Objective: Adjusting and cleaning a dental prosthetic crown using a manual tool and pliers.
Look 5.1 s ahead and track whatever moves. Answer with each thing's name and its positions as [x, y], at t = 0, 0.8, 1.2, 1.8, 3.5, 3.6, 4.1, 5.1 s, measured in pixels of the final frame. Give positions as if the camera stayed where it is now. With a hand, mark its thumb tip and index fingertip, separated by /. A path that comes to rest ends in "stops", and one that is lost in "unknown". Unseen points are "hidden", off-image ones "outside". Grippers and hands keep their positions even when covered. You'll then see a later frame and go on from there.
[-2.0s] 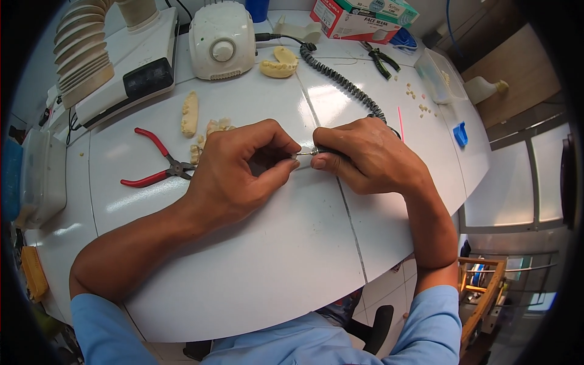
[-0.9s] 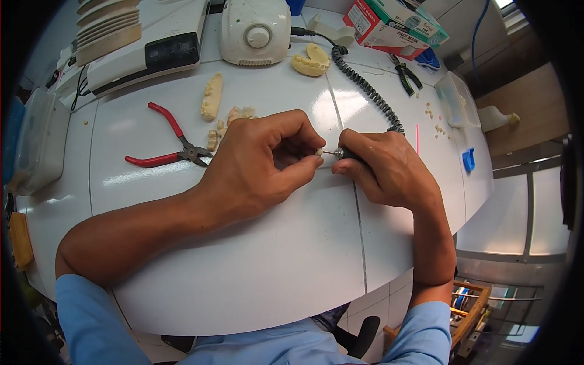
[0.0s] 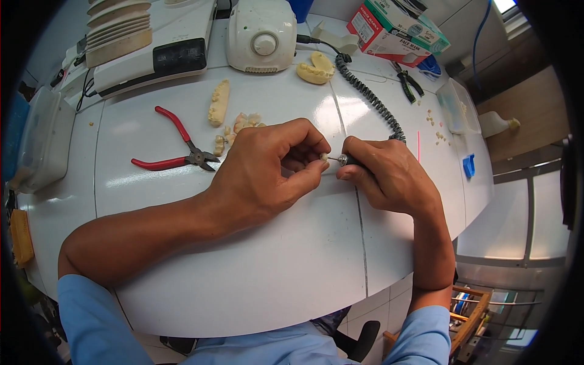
small ivory dental crown: [325, 157] [323, 161] [322, 162] [321, 165] [323, 167] [322, 166] [320, 163] [313, 164]
left hand: [322, 169]/[320, 154] [321, 170]/[322, 158] [317, 172]/[320, 160] [312, 174]/[318, 163] [315, 176]/[318, 165] [315, 175]/[319, 164] [314, 174]/[314, 164] [308, 174]/[310, 159]

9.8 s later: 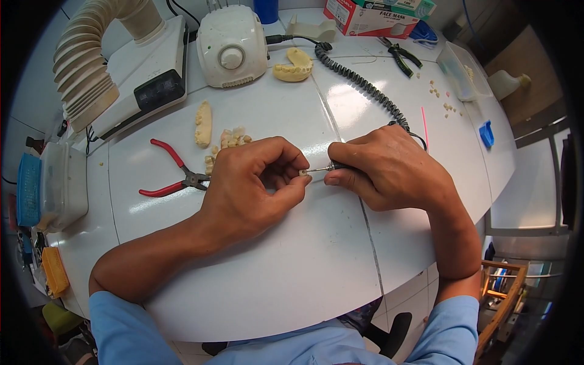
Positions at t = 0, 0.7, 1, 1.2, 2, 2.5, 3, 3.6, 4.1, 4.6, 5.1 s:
small ivory dental crown: [303, 172] [302, 172] [302, 172] [303, 172] [303, 175] [304, 176] [305, 176] [306, 177] [307, 178] [302, 181] [307, 189]
dental rotary handpiece with coiled cord: [340, 165] [340, 164] [340, 166] [340, 166] [340, 165] [340, 166] [339, 168] [340, 167] [343, 170] [341, 167] [339, 180]

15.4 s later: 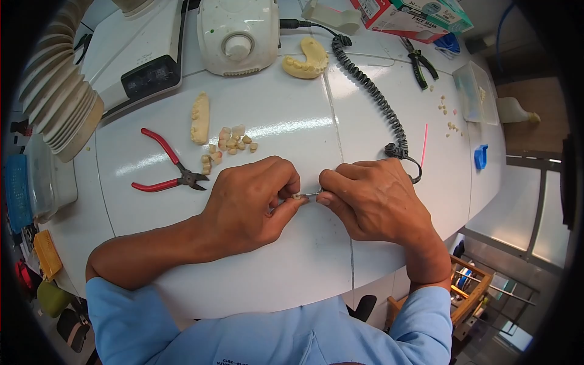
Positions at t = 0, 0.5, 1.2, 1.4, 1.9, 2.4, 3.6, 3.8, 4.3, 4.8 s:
small ivory dental crown: [297, 196] [298, 194] [298, 180] [299, 179] [300, 182] stops
dental rotary handpiece with coiled cord: [325, 191] [327, 189] [326, 170] [323, 174] [328, 178] stops
left hand: [298, 203]/[289, 193] [298, 203]/[290, 191] [301, 191]/[291, 177] [301, 186]/[291, 174] [298, 189]/[292, 178] [299, 189]/[294, 179] [298, 190]/[292, 179] [299, 189]/[293, 180] [303, 191]/[289, 181] [303, 192]/[291, 181]
right hand: [319, 195]/[340, 192] [323, 197]/[343, 192] [324, 177]/[340, 175] [321, 180]/[338, 178] [324, 181]/[345, 182] [322, 181]/[345, 181] stops

